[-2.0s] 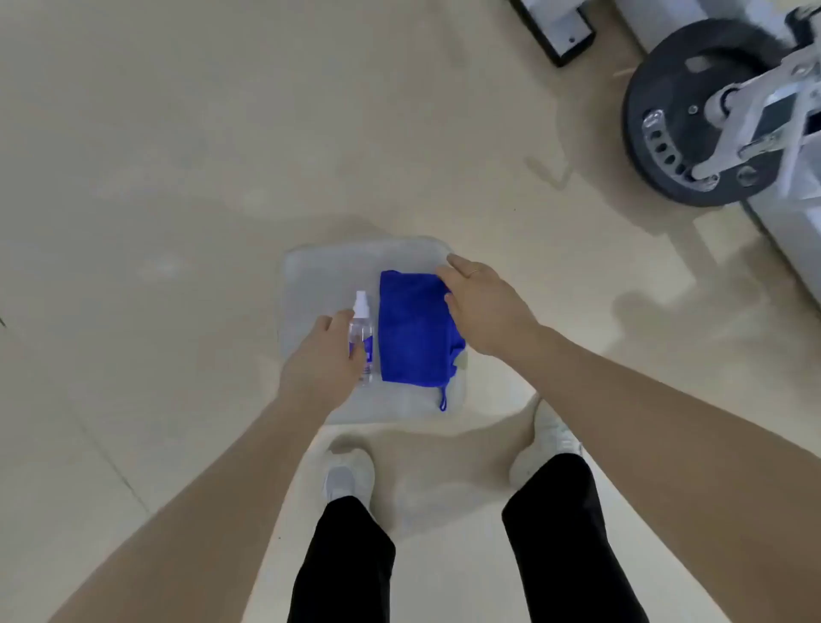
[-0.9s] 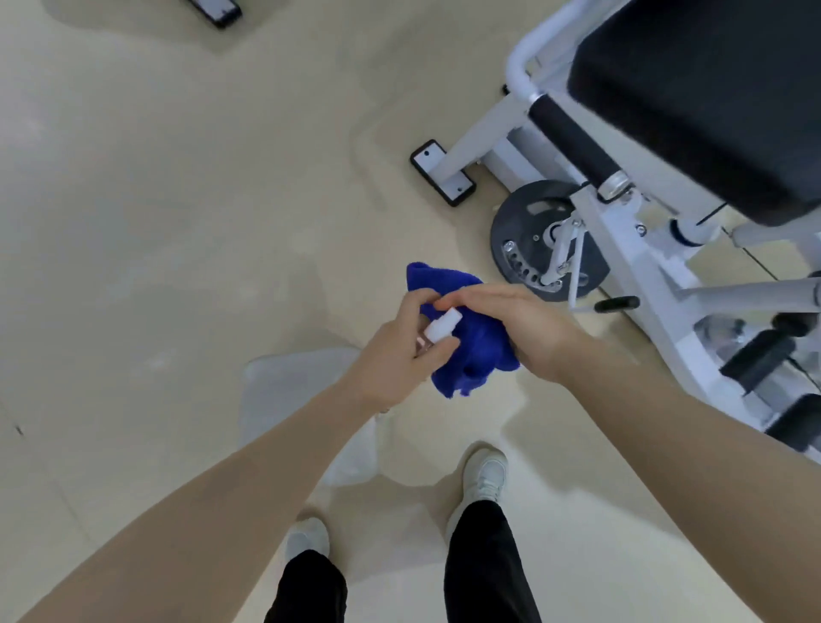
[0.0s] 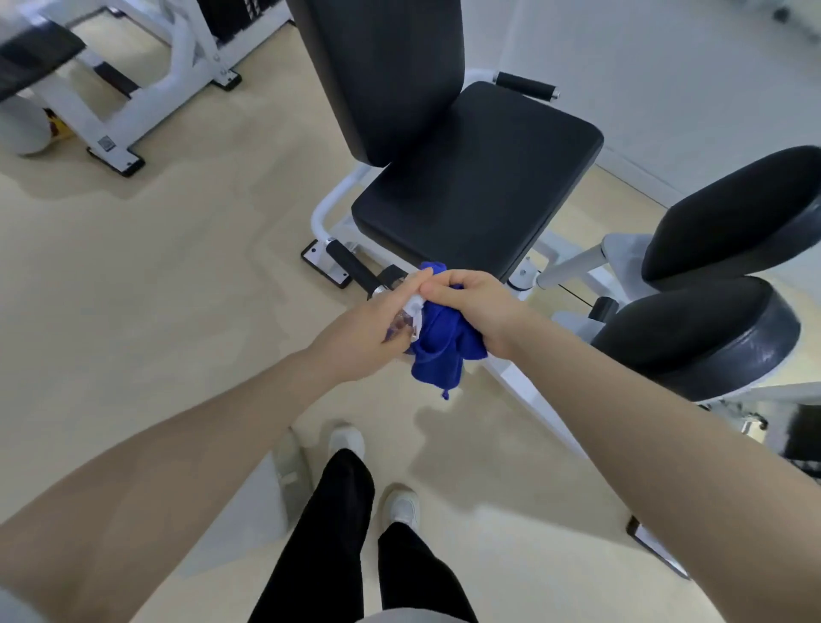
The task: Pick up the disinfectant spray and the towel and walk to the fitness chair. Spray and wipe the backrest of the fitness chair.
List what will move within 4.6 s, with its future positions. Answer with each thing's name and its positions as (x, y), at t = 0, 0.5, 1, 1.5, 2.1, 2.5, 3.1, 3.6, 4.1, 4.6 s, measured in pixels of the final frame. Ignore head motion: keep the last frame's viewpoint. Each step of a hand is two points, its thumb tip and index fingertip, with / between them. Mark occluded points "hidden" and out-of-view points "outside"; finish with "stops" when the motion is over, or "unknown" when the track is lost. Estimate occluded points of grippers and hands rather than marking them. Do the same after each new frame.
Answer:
small clear spray bottle with white cap: (403, 324) (355, 101) outside outside outside outside outside outside outside outside
blue towel: (444, 339) (470, 164) outside (493, 27) outside outside outside outside outside outside
left hand: (409, 325)/(430, 266) (341, 115)/(385, 76) outside outside outside outside outside outside outside outside
right hand: (417, 290)/(419, 298) (472, 169)/(479, 171) outside (533, 3)/(520, 13) outside outside outside outside outside outside

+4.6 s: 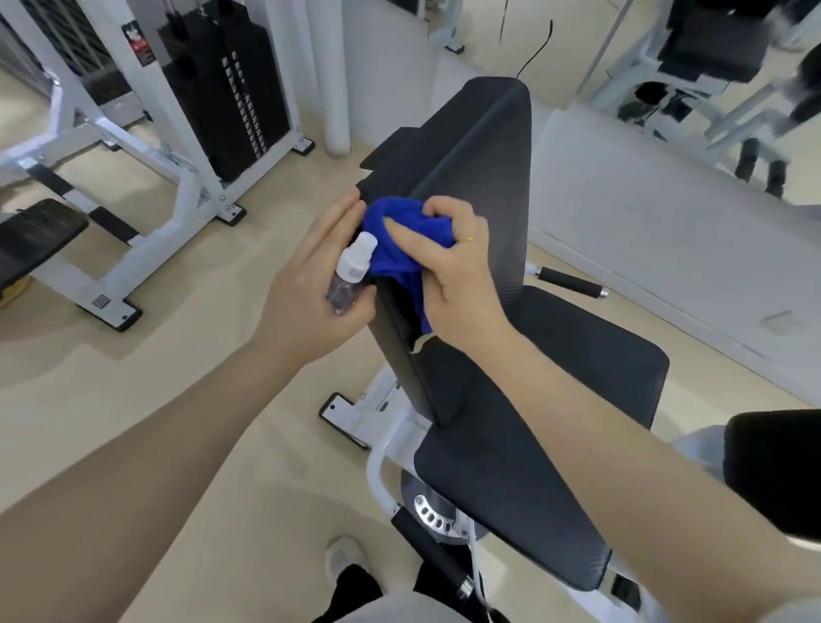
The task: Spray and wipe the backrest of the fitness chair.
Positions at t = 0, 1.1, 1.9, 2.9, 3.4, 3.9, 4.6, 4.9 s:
small clear spray bottle with white cap: (349, 275) (391, 330) (386, 339) (403, 356) (483, 340) (458, 364) (449, 387) (493, 366)
blue towel: (405, 241) (437, 250) (440, 270) (510, 261) (519, 227) (492, 256) (481, 320) (565, 350)
left hand: (375, 281)/(361, 201) (403, 321)/(349, 265) (399, 328)/(351, 280) (405, 348)/(375, 305) (469, 344)/(472, 299) (463, 364)/(449, 339) (469, 388)/(471, 359) (472, 409)/(496, 358)
right hand: (432, 251)/(393, 211) (461, 253)/(435, 224) (463, 288)/(435, 250) (522, 241)/(524, 202) (537, 214)/(529, 174) (514, 260)/(487, 218) (504, 315)/(476, 280) (574, 333)/(555, 304)

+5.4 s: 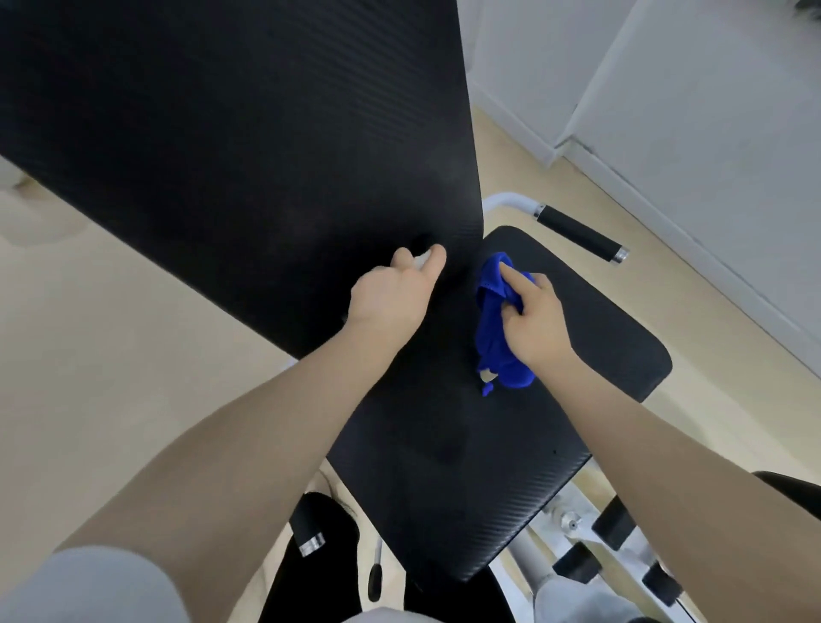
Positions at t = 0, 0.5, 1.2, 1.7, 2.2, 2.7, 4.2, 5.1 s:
small clear spray bottle with white cap: (418, 262) (329, 329) (256, 344) (258, 343) (248, 341) (187, 310) (250, 363) (300, 371)
blue towel: (500, 321) (428, 272) (441, 264) (439, 299) (412, 241) (295, 213) (279, 311) (326, 265)
left hand: (397, 284)/(429, 234) (303, 345)/(309, 312) (270, 337)/(250, 350) (276, 339)/(255, 349) (267, 339)/(256, 350) (222, 298)/(194, 313) (260, 361)/(248, 374) (313, 371)/(309, 376)
right hand: (514, 302)/(500, 262) (442, 249)/(468, 209) (462, 245)/(480, 200) (452, 278)/(469, 240) (415, 235)/(433, 171) (309, 247)/(288, 167) (282, 322)/(266, 313) (353, 261)/(329, 227)

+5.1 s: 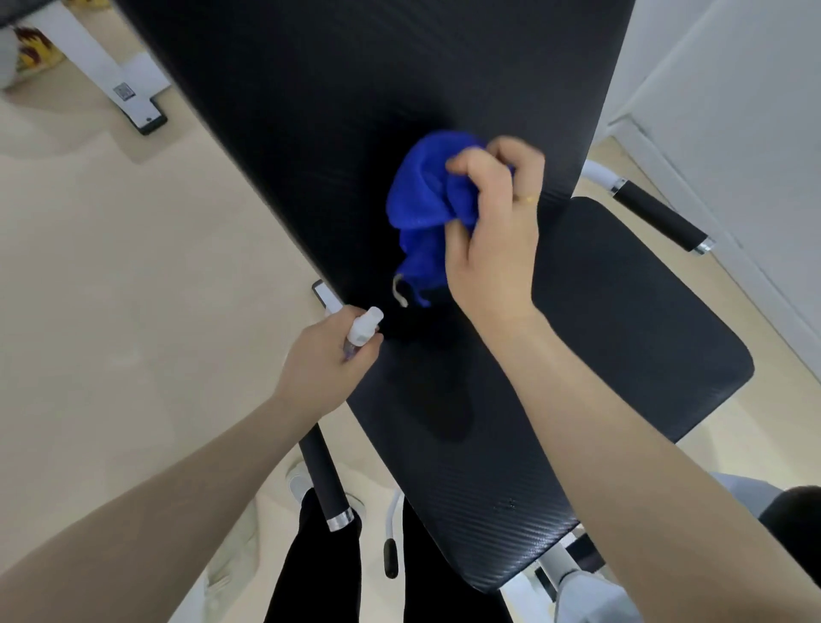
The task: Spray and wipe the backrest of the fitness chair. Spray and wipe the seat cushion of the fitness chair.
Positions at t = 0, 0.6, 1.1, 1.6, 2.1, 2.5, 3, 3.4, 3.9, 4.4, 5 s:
small clear spray bottle with white cap: (361, 333) (424, 321) (492, 277) (491, 285) (519, 326) (517, 348) (513, 372) (496, 318) (528, 294) (520, 294) (517, 295)
blue towel: (432, 206) (503, 197) (606, 138) (552, 238) (596, 300) (735, 401) (653, 392) (571, 354) (631, 333) (606, 257) (637, 267)
left hand: (373, 334)/(371, 339) (443, 323)/(444, 289) (512, 280)/(510, 236) (513, 287)/(508, 249) (533, 333)/(549, 297) (629, 319)/(639, 286) (508, 374)/(518, 352) (497, 336)/(503, 282) (530, 330)/(530, 248) (528, 329)/(521, 260) (527, 328)/(519, 259)
right hand: (465, 206)/(449, 155) (525, 199)/(526, 155) (624, 129)/(646, 104) (571, 220)/(571, 196) (618, 264)/(615, 244) (790, 376)/(789, 354) (681, 370)/(689, 348) (544, 371)/(528, 340) (604, 332)/(591, 296) (585, 236)/(576, 208) (621, 251)/(611, 226)

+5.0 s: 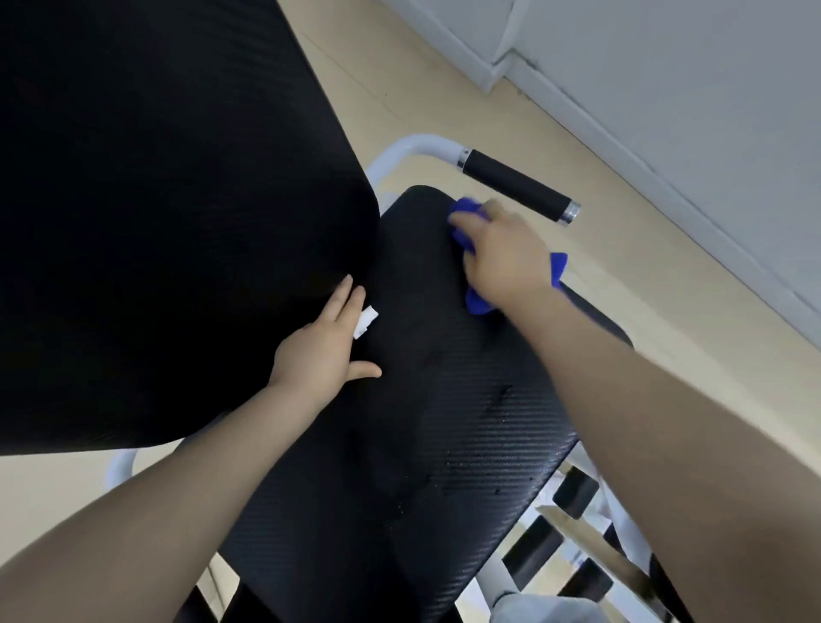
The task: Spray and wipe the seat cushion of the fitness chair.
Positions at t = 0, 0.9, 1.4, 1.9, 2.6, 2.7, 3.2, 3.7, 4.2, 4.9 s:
small clear spray bottle with white cap: (362, 325) (395, 396) (363, 412) (340, 385) (335, 371) (335, 369) (334, 374) (314, 384) (272, 419) (279, 466)
blue towel: (494, 259) (626, 360) (598, 394) (565, 403) (434, 356) (439, 354) (426, 305) (400, 351) (384, 431) (496, 450)
left hand: (380, 363)/(356, 281) (391, 424)/(405, 352) (353, 440)/(382, 368) (336, 423)/(352, 338) (341, 419)/(335, 316) (339, 418)/(335, 315) (342, 416)/(336, 319) (331, 407)/(318, 337) (269, 438)/(271, 394) (276, 524)/(279, 449)
right hand: (470, 244)/(457, 214) (603, 336)/(587, 292) (588, 370)/(579, 332) (551, 363)/(540, 325) (393, 353)/(385, 312) (398, 359)/(375, 326) (381, 292)/(352, 264) (348, 362)/(316, 335) (310, 441)/(273, 407) (484, 412)/(469, 370)

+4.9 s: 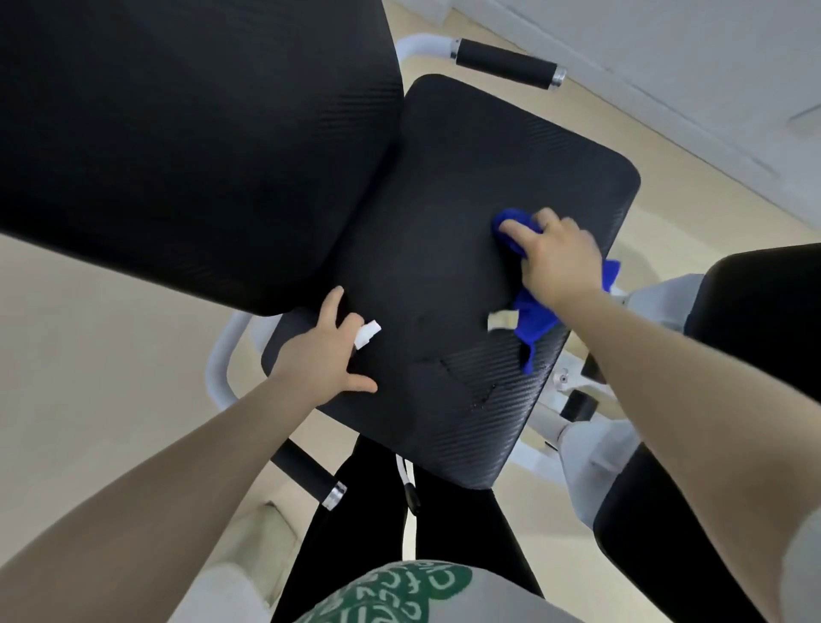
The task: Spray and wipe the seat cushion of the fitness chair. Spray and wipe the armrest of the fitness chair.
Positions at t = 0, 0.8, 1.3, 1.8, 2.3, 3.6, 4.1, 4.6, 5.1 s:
small clear spray bottle with white cap: (362, 338) (362, 362) (346, 379) (293, 353) (263, 355) (283, 393) (305, 421) hidden hidden
blue towel: (541, 280) (493, 420) (475, 433) (409, 391) (370, 329) (417, 426) (491, 462) (376, 519) (420, 515)
left hand: (373, 382)/(357, 327) (373, 388)/(354, 332) (372, 402)/(335, 342) (292, 368)/(291, 325) (269, 369)/(269, 330) (288, 404)/(292, 394) (309, 425)/(324, 387) (241, 507)/(246, 458) (264, 480)/(266, 437)
right hand: (525, 252)/(505, 221) (474, 443)/(446, 417) (452, 478)/(425, 456) (360, 409)/(328, 386) (328, 313)/(307, 285) (387, 455)/(369, 438) (464, 467)/(458, 451) (337, 509)/(338, 493) (393, 487)/(391, 479)

